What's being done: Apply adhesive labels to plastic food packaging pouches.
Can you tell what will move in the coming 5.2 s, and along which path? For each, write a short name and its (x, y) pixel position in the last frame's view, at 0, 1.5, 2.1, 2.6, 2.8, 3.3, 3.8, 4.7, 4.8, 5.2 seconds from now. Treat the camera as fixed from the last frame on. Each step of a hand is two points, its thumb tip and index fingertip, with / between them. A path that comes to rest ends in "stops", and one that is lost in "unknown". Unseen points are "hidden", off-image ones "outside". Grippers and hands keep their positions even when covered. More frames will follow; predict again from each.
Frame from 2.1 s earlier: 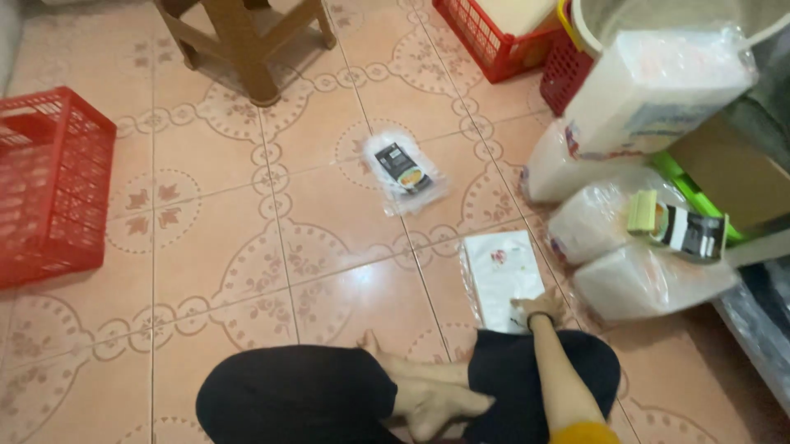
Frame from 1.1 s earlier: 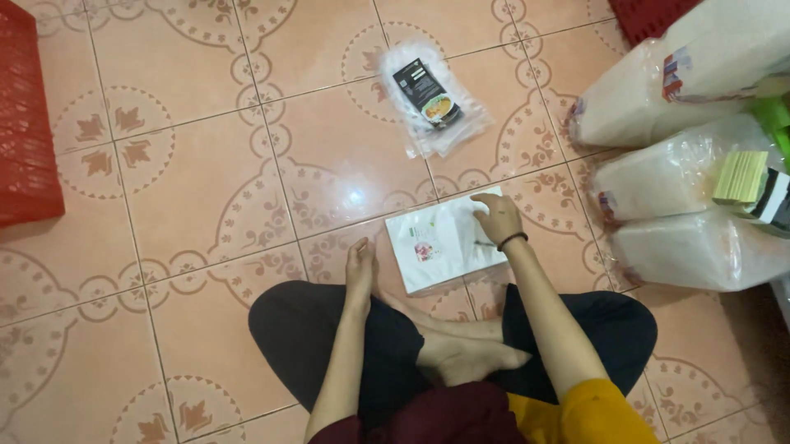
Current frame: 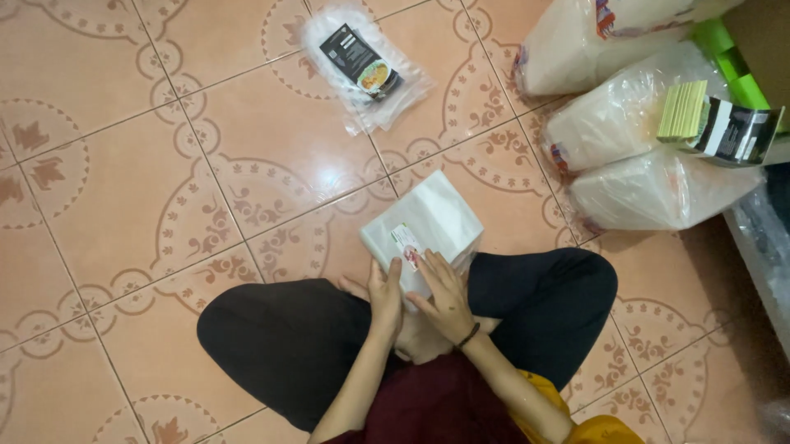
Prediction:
stack of blank white plastic pouches: (422, 234) (416, 228) (418, 218) (389, 234) (392, 239) (414, 263) (417, 265) (413, 266) (409, 279) (402, 272)
clear plastic wrapper with small sticker: (420, 238) (414, 232) (417, 224) (392, 243) (392, 244) (417, 267) (419, 270) (414, 270) (410, 282) (404, 275)
left hand: (398, 259)/(392, 245) (386, 241)/(367, 239) (370, 278)/(361, 269) (420, 294)/(380, 261) (421, 289)/(395, 256) (430, 330)/(413, 289) (390, 322)/(372, 299) (397, 316)/(382, 322) (406, 336)/(390, 341) (427, 347)/(411, 336)
right hand: (413, 290)/(422, 253) (428, 257)/(428, 247) (440, 266)/(455, 231) (414, 277)/(411, 251) (413, 281)/(400, 268) (434, 290)/(419, 282) (451, 301)/(431, 293) (480, 307)/(455, 298) stops

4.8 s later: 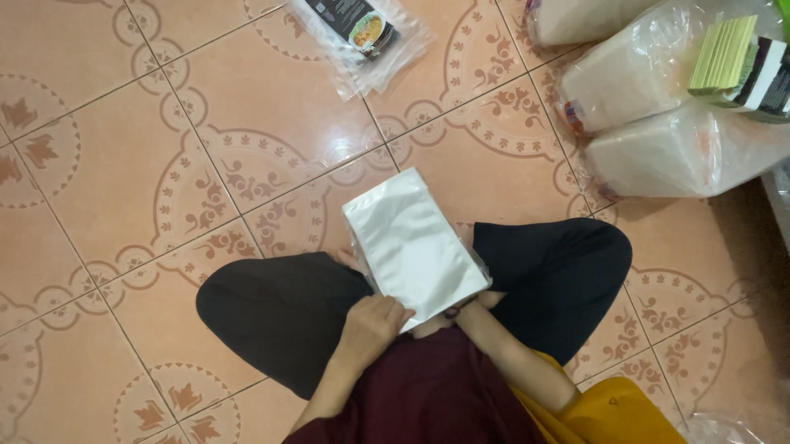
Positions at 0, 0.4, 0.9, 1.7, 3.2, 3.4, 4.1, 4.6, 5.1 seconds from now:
stack of blank white plastic pouches: (415, 249) (407, 242) (412, 252) (403, 248) (399, 264) (413, 256) (436, 321) (436, 311) (474, 336)
clear plastic wrapper with small sticker: (416, 253) (408, 246) (413, 256) (404, 253) (401, 271) (414, 265) (431, 306) (438, 294) (480, 323)
left hand: (410, 309)/(393, 314) (430, 323)/(414, 312) (422, 310)/(403, 319) (456, 290)/(430, 301) (448, 362)/(443, 329) (425, 345)/(430, 336) (342, 249)/(301, 191) (410, 309)/(406, 279) (442, 344)/(442, 321)
right hand: (489, 279)/(463, 269) (491, 280)/(463, 271) (509, 275)/(479, 265) (531, 267)/(497, 255) (461, 262)/(456, 240) (453, 256)/(455, 231) (477, 292)/(469, 270) (501, 283)/(485, 263) (531, 250)/(515, 239)

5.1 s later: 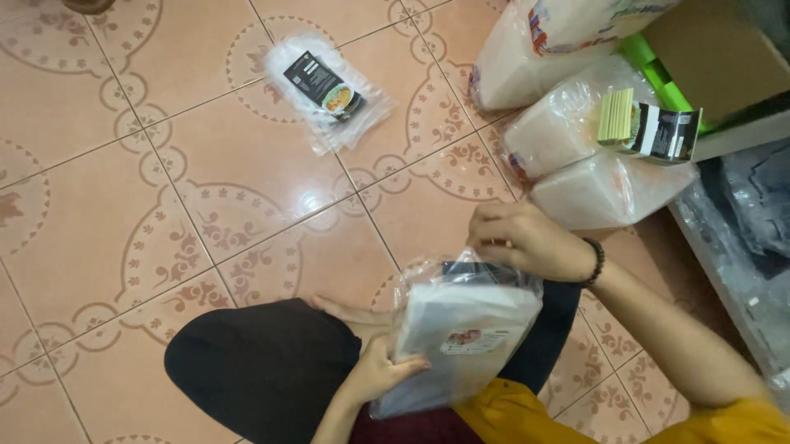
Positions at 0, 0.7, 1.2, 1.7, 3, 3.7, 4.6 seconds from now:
stack of blank white plastic pouches: (453, 345) (465, 344) (440, 356) (463, 352) (451, 327) (451, 322) (463, 314)
clear plastic wrapper with small sticker: (457, 333) (467, 338) (443, 350) (464, 343) (455, 322) (455, 319) (469, 309)
left hand: (427, 364)/(424, 344) (436, 371)/(433, 361) (426, 351)/(433, 326) (435, 359)/(438, 321) (430, 334)/(427, 310) (427, 329)/(424, 309) (360, 298)/(376, 284)
right hand: (486, 255)/(472, 248) (514, 341)/(475, 297) (494, 372)/(479, 343) (507, 353)/(476, 327) (473, 291)/(462, 281) (471, 285)/(453, 277) (540, 307)/(537, 286)

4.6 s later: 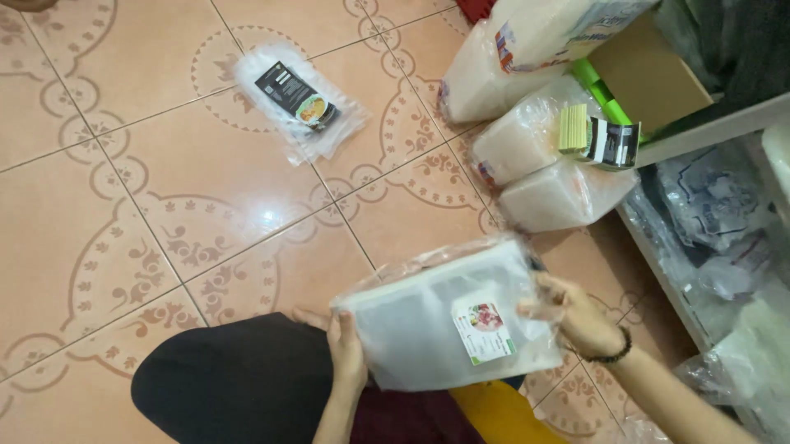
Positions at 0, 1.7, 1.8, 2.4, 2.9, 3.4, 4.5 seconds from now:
stack of blank white plastic pouches: (447, 321) (513, 384) (507, 386) (514, 370) (460, 271) (339, 250) (318, 237)
clear plastic wrapper with small sticker: (452, 316) (519, 379) (514, 379) (341, 354) (158, 327) (145, 346) (340, 282)
left hand: (344, 310)/(358, 295) (460, 316)/(452, 324) (457, 313)/(453, 328) unknown
right hand: (520, 311)/(515, 291) (556, 406)/(553, 390) (555, 408)/(550, 394) (567, 383)/(561, 377) (482, 258)/(479, 247) (331, 216)/(327, 216) (368, 277)/(367, 260)

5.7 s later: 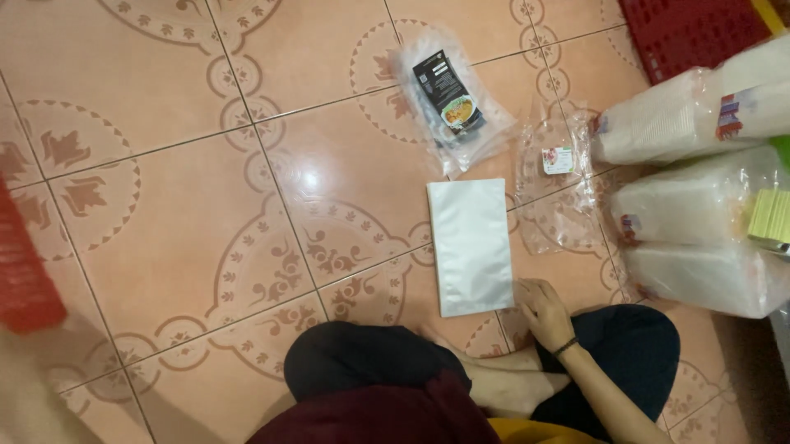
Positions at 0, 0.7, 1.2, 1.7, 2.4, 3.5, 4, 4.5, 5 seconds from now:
stack of blank white plastic pouches: (470, 247) (470, 247) (453, 242) (467, 248) (457, 256) (545, 278) stops
empty red plastic crate: (22, 271) (192, 264) (264, 282) stops
bundle of black food labels with white band: (772, 220) (772, 220) (772, 220) (772, 220) (772, 220) (694, 249) (510, 378) (513, 403) (508, 394)
left hand: (43, 315)/(36, 329) (186, 414)/(174, 404) (426, 285)/(409, 268) (426, 284)/(424, 273) (420, 269)/(401, 250) (449, 310)/(436, 283) (498, 361)/(551, 355) (504, 385)/(565, 371) (503, 374)/(537, 357)
right hand: (524, 304)/(522, 282) (510, 293)/(515, 271) (477, 283)/(490, 257) (493, 290)/(497, 259) (478, 265)/(492, 243) (715, 306)/(750, 291) outside (641, 390)/(656, 380) (627, 407)/(642, 396)

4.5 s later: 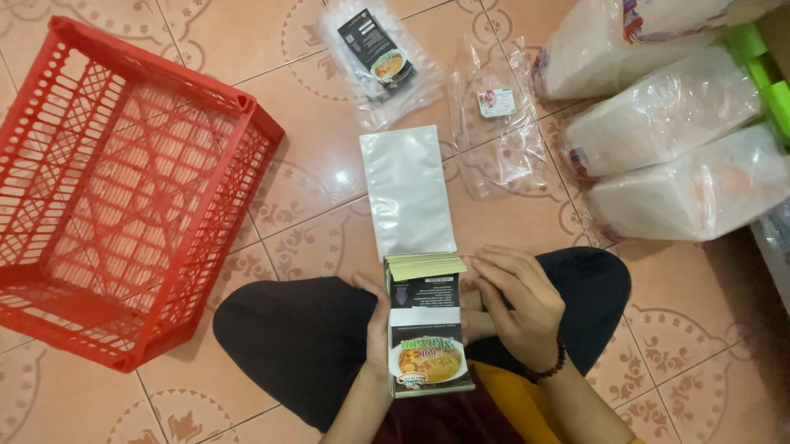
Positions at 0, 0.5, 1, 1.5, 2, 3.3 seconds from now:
bundle of black food labels with white band: (426, 324) (432, 320) (443, 325) (442, 322) (442, 335) (464, 377)
thin stack of black food labels: hidden hidden hidden hidden (458, 315) (547, 367)
left hand: (376, 288)/(445, 279) (387, 285)/(434, 275) (403, 291)/(449, 292) (411, 288)/(447, 292) (420, 301)/(461, 313) (466, 411)/(486, 382)
right hand: (481, 277)/(482, 262) (471, 295)/(475, 280) (471, 291)/(461, 259) (473, 297)/(463, 263) (479, 306)/(476, 284) (597, 353)/(606, 332)

